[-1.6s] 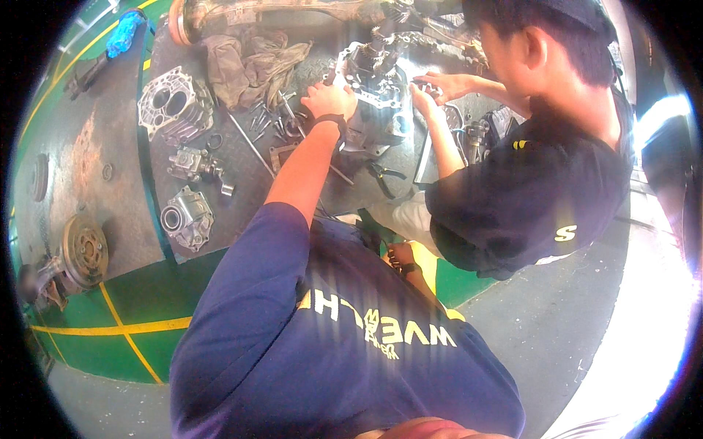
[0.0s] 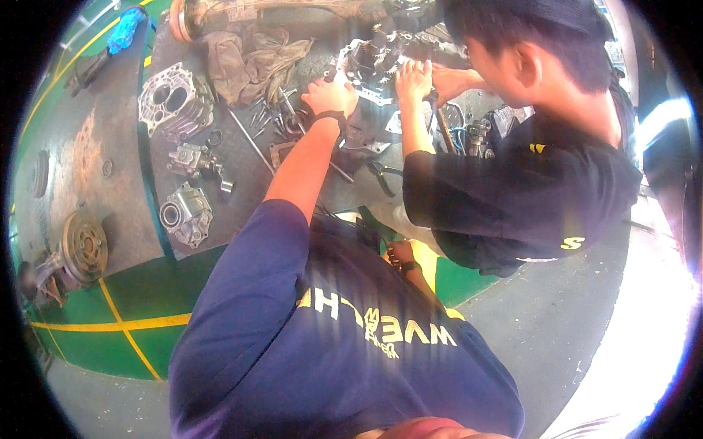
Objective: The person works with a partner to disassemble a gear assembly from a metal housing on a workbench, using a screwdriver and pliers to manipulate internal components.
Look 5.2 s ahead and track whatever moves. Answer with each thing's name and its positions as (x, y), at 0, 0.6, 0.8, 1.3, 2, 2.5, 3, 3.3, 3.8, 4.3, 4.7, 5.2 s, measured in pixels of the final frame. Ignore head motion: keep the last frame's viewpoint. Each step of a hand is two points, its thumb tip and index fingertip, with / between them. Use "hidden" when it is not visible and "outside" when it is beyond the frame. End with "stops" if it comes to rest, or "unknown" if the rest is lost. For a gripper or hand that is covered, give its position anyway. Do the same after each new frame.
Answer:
right hand: (387, 242)/(388, 248) (387, 241)/(388, 246) (389, 241)/(389, 246) (389, 240)/(389, 246) (387, 241)/(388, 247) (385, 242)/(386, 248) (385, 242)/(386, 246) (386, 241)/(387, 245) (387, 239)/(388, 244) (389, 240)/(390, 245) (387, 240)/(388, 245) (393, 193)/(398, 185)

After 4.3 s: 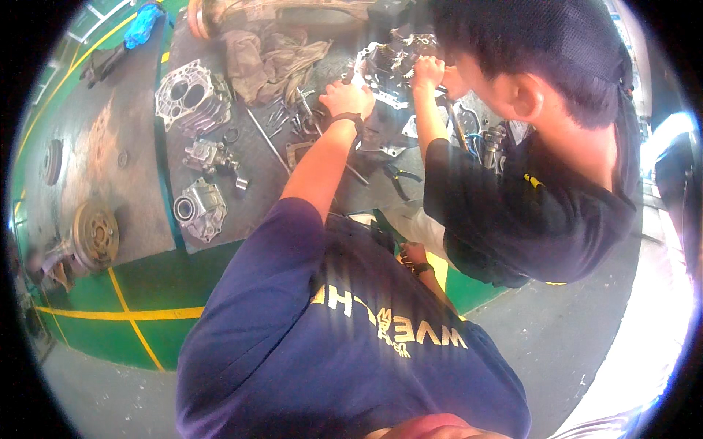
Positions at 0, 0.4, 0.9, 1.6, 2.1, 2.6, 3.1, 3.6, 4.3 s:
black pliers with yellow bands: (397, 176) (397, 176) (397, 176) (404, 189) (389, 139) (396, 116) (385, 181) (400, 186) (394, 106)
left hand: (366, 87)/(349, 90) (364, 87)/(347, 90) (365, 107)/(352, 104) (360, 111)/(351, 103) (360, 110)/(352, 99) (361, 111)/(353, 101) (360, 117)/(353, 100) (314, 191)/(312, 183) (387, 106)/(397, 111)
right hand: (401, 243)/(401, 249) (399, 244)/(399, 249) (406, 197)/(412, 189) (397, 205)/(409, 182) (400, 153)/(373, 150) (402, 133)/(386, 134) (384, 198)/(383, 179) (398, 200)/(406, 183) (404, 135)/(436, 112)

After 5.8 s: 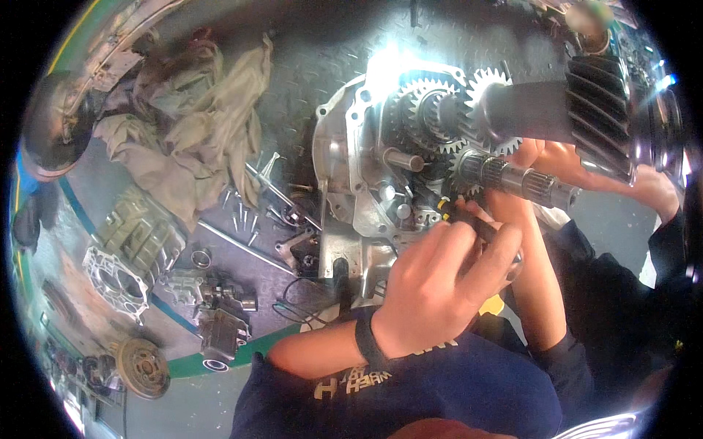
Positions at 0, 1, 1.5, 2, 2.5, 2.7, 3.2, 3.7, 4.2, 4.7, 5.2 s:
black pliers with yellow bands: (453, 212) (457, 201) (446, 194) (444, 207) (464, 205) (440, 201) (447, 204) (426, 208) (457, 201) (450, 202) (452, 206)
left hand: (497, 262)/(515, 226) (504, 250)/(524, 208) (483, 237)/(472, 207) (437, 289)/(419, 248) (460, 270)/(446, 209) (461, 219)/(420, 169) (462, 224)/(430, 191) (477, 239)/(431, 196) (451, 195)/(441, 131) (414, 176)/(415, 63) (406, 204)/(382, 86)
right hand: (482, 273)/(480, 260) (487, 260)/(481, 255) (482, 250)/(474, 249) (471, 289)/(444, 286) (515, 127)/(493, 136) (491, 92)/(475, 105) (496, 90)/(480, 103) (487, 130)/(472, 144) (543, 208)/(533, 197) (537, 223)/(524, 221) (520, 244)/(508, 242)

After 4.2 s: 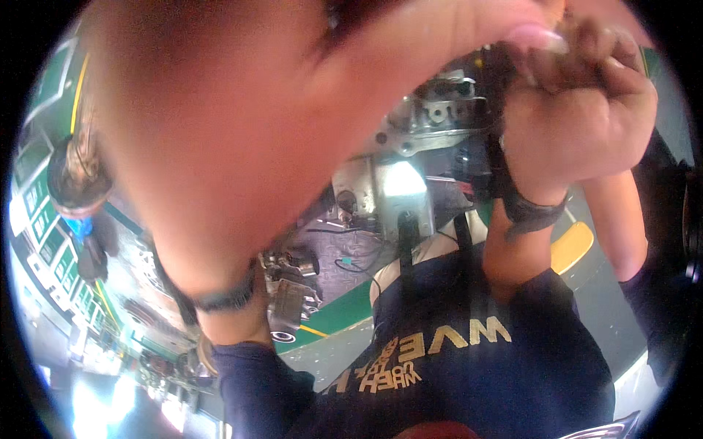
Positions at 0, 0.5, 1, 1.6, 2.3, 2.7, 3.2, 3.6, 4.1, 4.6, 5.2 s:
black pliers with yellow bands: (489, 82) (483, 88) (487, 93) (480, 78) (487, 87) (465, 84) (445, 75) (447, 109) (533, 221) (561, 224) (498, 104)
left hand: (433, 39)/outside (383, 45)/outside (417, 101)/outside (404, 78)/outside (407, 79)/outside (412, 86)/outside (385, 85)/outside (415, 169)/(431, 122) (493, 321)/(504, 314) (462, 293)/(484, 277) (397, 200)/(403, 169)
right hand: (611, 70)/(592, 56) (612, 97)/(594, 97) (599, 135)/(581, 134) (608, 133)/(588, 140) (602, 154)/(574, 162) (572, 200)/(544, 196) (540, 219)/(536, 188) (543, 271)/(506, 230) (530, 308)/(513, 236) (525, 263)/(511, 185) (523, 169)/(535, 80)

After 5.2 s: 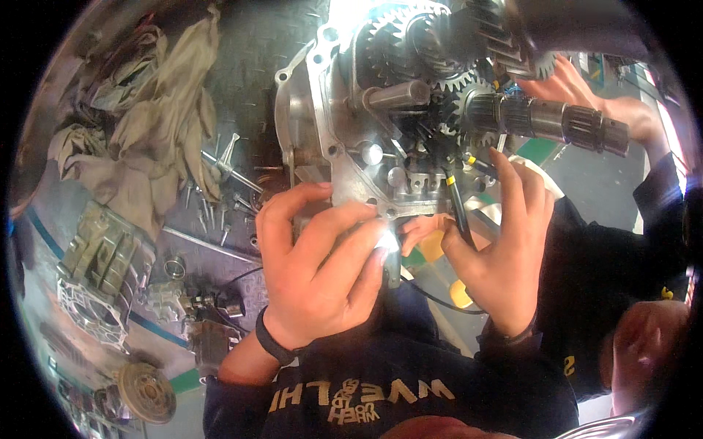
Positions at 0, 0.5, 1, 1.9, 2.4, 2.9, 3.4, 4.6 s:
black pliers with yellow bands: (459, 172) (456, 169) (454, 172) (444, 173) (445, 171) (451, 184) (445, 175) (467, 189)
left hand: (362, 253)/(376, 226) (371, 251)/(383, 221) (427, 269)/(462, 215) (448, 271)/(466, 220) (452, 274)/(436, 255) (447, 290)/(449, 263) (461, 283)/(457, 238) (460, 298)/(451, 279)
right hand: (471, 227)/(497, 158) (469, 232)/(495, 155) (466, 231)/(498, 160) (486, 213)/(477, 164) (489, 202)/(482, 168) (495, 215)/(488, 184) (487, 206)/(475, 177) (520, 227)/(506, 194)

